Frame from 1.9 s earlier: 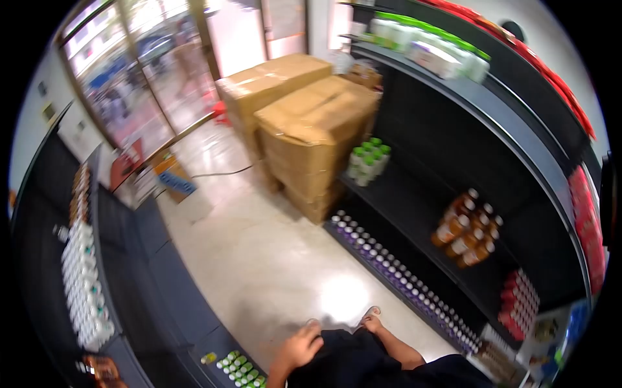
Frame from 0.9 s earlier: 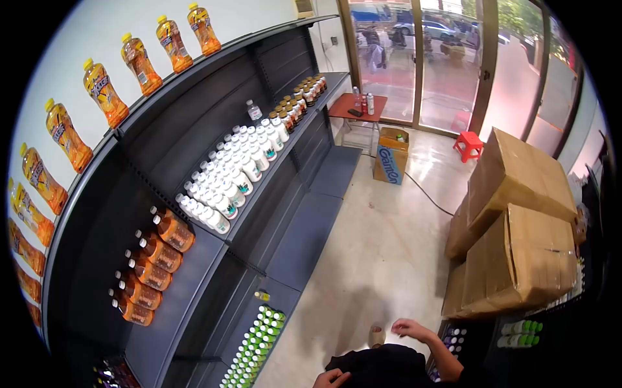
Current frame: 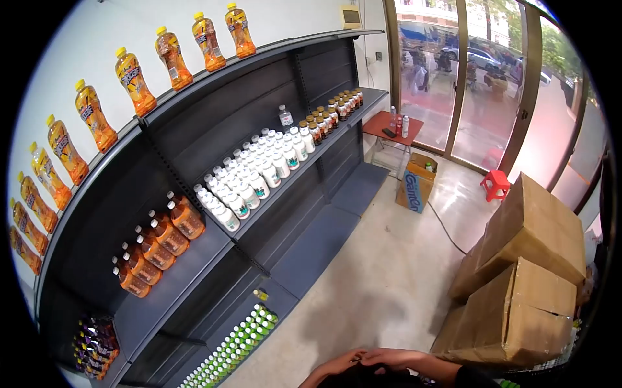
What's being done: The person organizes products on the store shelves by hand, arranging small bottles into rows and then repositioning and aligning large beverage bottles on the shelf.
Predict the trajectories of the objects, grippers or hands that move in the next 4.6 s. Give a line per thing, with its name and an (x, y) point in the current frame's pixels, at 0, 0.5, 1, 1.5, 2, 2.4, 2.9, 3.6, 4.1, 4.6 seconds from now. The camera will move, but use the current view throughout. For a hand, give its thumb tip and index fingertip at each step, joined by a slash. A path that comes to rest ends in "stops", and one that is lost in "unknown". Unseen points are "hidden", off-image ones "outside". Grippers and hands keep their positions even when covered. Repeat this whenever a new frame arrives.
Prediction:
left hand: (361, 358)/(368, 354) (329, 350)/(325, 351) (357, 348)/(361, 341) (381, 312)/(383, 311) (382, 235)/(383, 239) (384, 190)/(389, 188) (403, 152)/(399, 149) (367, 110)/(364, 106) (347, 112)/(336, 112) (353, 117)/(341, 116)
right hand: (361, 360)/(359, 366) (331, 373)/(336, 379) (367, 349)/(368, 343) (378, 285)/(380, 278) (380, 211)/(373, 204) (388, 174)/(389, 172) (407, 142)/(405, 140) (381, 122)/(377, 122) (354, 113)/(350, 109) (359, 100)/(355, 99)

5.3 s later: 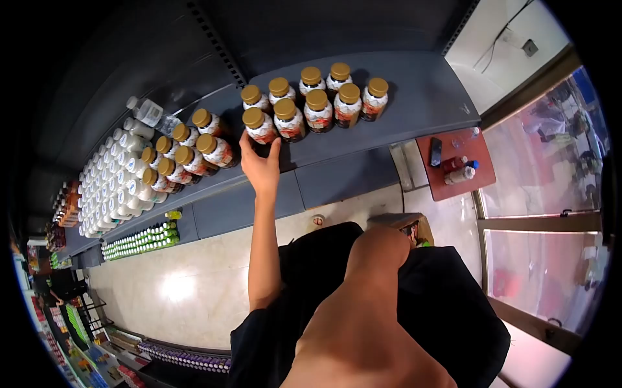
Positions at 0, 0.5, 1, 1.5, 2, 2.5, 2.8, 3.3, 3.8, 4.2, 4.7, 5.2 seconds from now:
small gold-capped bottle: (216, 150) (216, 150) (211, 150) (239, 163) (279, 156) (410, 75) (396, 52) (369, 68) (363, 73) stops
left hand: (278, 139)/(249, 129) (266, 154)/(239, 146) (221, 146)/(219, 132) (230, 159)/(224, 154) (292, 162)/(277, 145) (314, 117)/(299, 92) (290, 113)/(280, 100) (289, 114)/(283, 106) (285, 116)/(282, 108) (267, 136)/(252, 127) (272, 140)/(248, 130) (275, 142)/(249, 128)
right hand: outside (361, 346)/(413, 337) (264, 347)/(309, 336) (246, 221)/(249, 206) (296, 174)/(290, 132) (405, 93)/(427, 61) (395, 62)/(405, 45) (370, 80)/(373, 59) (373, 81)/(368, 64) (387, 81)/(382, 72) (368, 120)/(379, 92) (364, 118)/(376, 91)

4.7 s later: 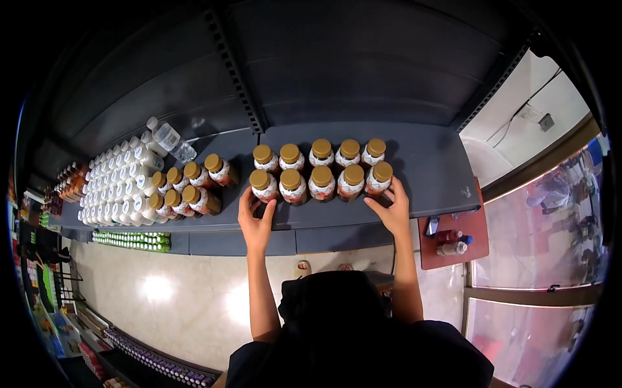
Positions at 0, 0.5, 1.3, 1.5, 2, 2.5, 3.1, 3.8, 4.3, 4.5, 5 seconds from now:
small gold-capped bottle: (221, 170) (221, 170) (221, 170) (222, 170) (221, 171) (240, 191) stops
left hand: (274, 201)/(254, 185) (277, 204)/(256, 185) (210, 173)/(202, 162) (219, 159)/(213, 151) (226, 169)/(218, 157) (243, 189)/(236, 176) (226, 194)/(215, 184) unknown
right hand: (368, 199)/(384, 172) (364, 196)/(381, 171) (404, 184)/(408, 167) (409, 185)/(410, 170) (413, 187)/(410, 173) (410, 186)/(412, 171) (411, 186)/(410, 173) (410, 185)/(414, 176) (407, 182)/(410, 175) (407, 182)/(410, 176) (400, 183)/(407, 176)

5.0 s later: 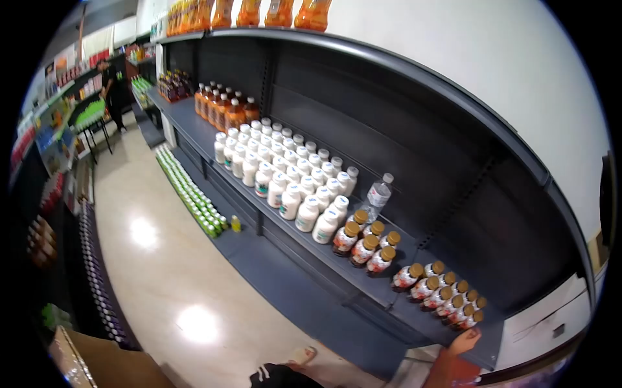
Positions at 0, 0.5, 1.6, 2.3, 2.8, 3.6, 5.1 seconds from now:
left hand: (254, 364)/(250, 361) (268, 368)/(266, 364) (202, 297)/(202, 296) (155, 284)/(157, 287) (176, 270)/(177, 273) (159, 246)/(158, 244) (219, 130)/(223, 123)
right hand: (473, 329)/(478, 327) (472, 328)/(473, 325) (247, 310)/(252, 309) (195, 284)/(200, 286) (222, 291)/(222, 294) (216, 263)/(219, 265) (228, 126)/(238, 127)

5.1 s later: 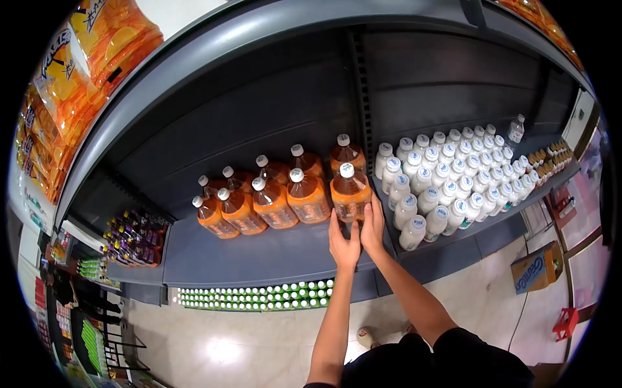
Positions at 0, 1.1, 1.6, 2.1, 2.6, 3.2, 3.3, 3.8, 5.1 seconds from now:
large orange drink bottle with white cap: (350, 193) (354, 211) (358, 211) (361, 215) (364, 219) (255, 254) (223, 255) (169, 263) (165, 213)
left hand: (353, 221)/(334, 209) (366, 230)/(338, 219) (368, 232)/(342, 217) (362, 237)/(336, 217) (350, 241)/(333, 216) (244, 276)/(238, 237) (208, 275)/(211, 236) (151, 263)/(152, 250) (167, 239)/(165, 229)
right hand: (370, 204)/(373, 190) (380, 204)/(372, 200) (382, 202)/(372, 200) (385, 202)/(371, 198) (392, 204)/(380, 197) (269, 273)/(284, 250) (226, 277)/(249, 252) (172, 276)/(174, 255) (163, 225)/(168, 211)

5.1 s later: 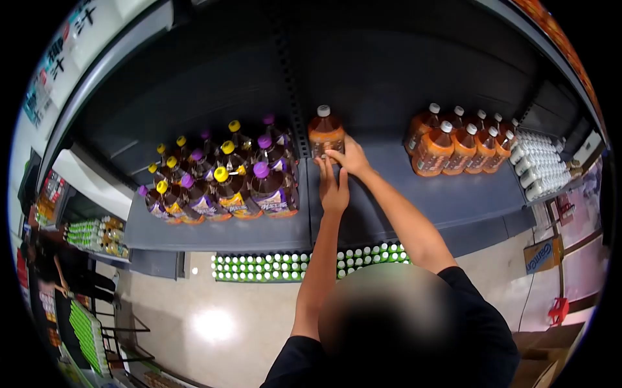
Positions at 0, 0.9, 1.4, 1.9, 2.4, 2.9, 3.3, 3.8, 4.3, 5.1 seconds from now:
large orange drink bottle with white cap: (433, 150) (433, 150) (433, 150) (435, 149) (426, 155) (392, 170) (388, 174) (382, 176) (372, 138) (359, 134)
left hand: (343, 169)/(325, 156) (334, 173)/(336, 174) (372, 165)/(366, 160) (438, 167)/(421, 150) (429, 175)/(413, 156) (385, 183)/(369, 172) (392, 201)/(370, 184) (377, 210)/(360, 182) (369, 171)/(354, 144) (364, 168)/(344, 148)
right hand: (328, 150)/(336, 131) (451, 184)/(452, 177) (445, 172)/(446, 162) (441, 175)/(447, 161) (440, 186)/(439, 165) (400, 197)/(401, 190) (388, 194)/(398, 175) (381, 196)/(389, 178) (372, 155)/(381, 141) (367, 149)/(375, 140)

